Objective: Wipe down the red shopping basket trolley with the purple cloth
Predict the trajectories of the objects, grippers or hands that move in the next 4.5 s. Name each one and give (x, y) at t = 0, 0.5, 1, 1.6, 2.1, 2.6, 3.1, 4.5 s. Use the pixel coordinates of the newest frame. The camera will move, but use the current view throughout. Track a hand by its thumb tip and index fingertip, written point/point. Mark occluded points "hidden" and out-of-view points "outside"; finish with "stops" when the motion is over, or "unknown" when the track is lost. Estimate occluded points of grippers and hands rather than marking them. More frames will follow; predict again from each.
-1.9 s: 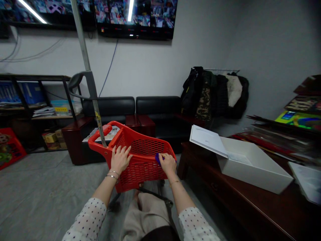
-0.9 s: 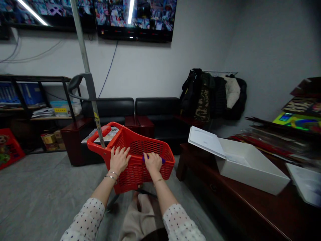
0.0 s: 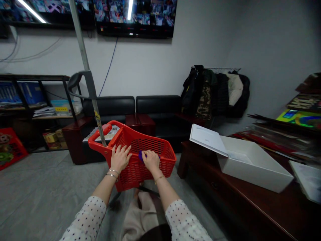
purple cloth: (142, 156) (144, 156) (162, 157) (165, 157) (152, 157) (141, 155) (154, 157) (145, 156)
right hand: (144, 152)/(144, 153) (143, 152)/(144, 152) (163, 153)/(163, 155) (168, 154)/(168, 156) (154, 153)/(154, 155) (139, 152)/(139, 152) (152, 152)/(153, 154) (144, 153)/(146, 153)

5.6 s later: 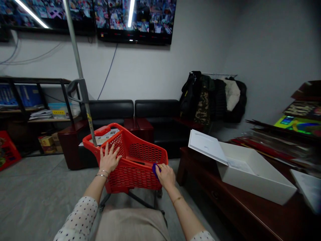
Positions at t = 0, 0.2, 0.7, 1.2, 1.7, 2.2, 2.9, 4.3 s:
red shopping basket trolley: (129, 163) (129, 159) (125, 156) (129, 154) (133, 150) (135, 147) stops
purple cloth: (156, 169) (143, 175) (140, 168) (138, 168) (137, 162) (140, 157) stops
left hand: (120, 155)/(119, 148) (114, 151)/(112, 145) (124, 168)/(122, 161) (125, 166)/(124, 160) (127, 159)/(126, 156) (131, 157)/(131, 152) stops
right hand: (157, 166)/(157, 167) (145, 171)/(144, 173) (139, 164)/(141, 167) (136, 165)/(137, 167) (135, 158)/(136, 161) (139, 155)/(140, 157) (143, 156)/(143, 157) (142, 156)/(142, 157)

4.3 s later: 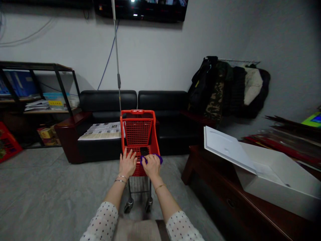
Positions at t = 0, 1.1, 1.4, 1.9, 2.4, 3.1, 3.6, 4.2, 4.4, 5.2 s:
red shopping basket trolley: (139, 145) (137, 152) (136, 153) (139, 154) (145, 158) stops
purple cloth: (146, 160) (127, 177) (144, 154) (131, 160) (141, 157) (142, 157) (142, 157) (147, 155) (162, 148) (143, 157)
left hand: (136, 158)/(136, 152) (109, 162)/(114, 154) (104, 158)/(105, 151) (123, 164)/(122, 157) (125, 159)/(123, 152) (127, 162)/(125, 153) (127, 163)/(125, 153) (127, 164)/(126, 153) stops
right hand: (146, 157)/(147, 158) (126, 174)/(128, 171) (142, 151)/(143, 152) (131, 156)/(133, 154) (135, 154)/(139, 154) (139, 153)/(141, 154) (138, 154)/(140, 155) (146, 151)/(147, 153) (161, 144)/(162, 146) (140, 155)/(142, 155)

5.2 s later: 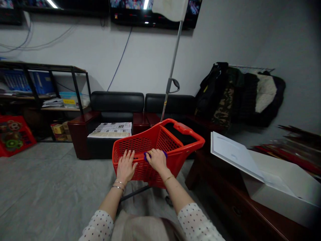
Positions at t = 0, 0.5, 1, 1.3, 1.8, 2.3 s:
purple cloth: (150, 156) (151, 156) (149, 156) (171, 148) (170, 149) (163, 152)
right hand: (147, 154)/(148, 154) (149, 153)/(150, 154) (149, 153)/(150, 154) (170, 145)/(170, 146) (168, 146)/(168, 148) (162, 148)/(162, 151)

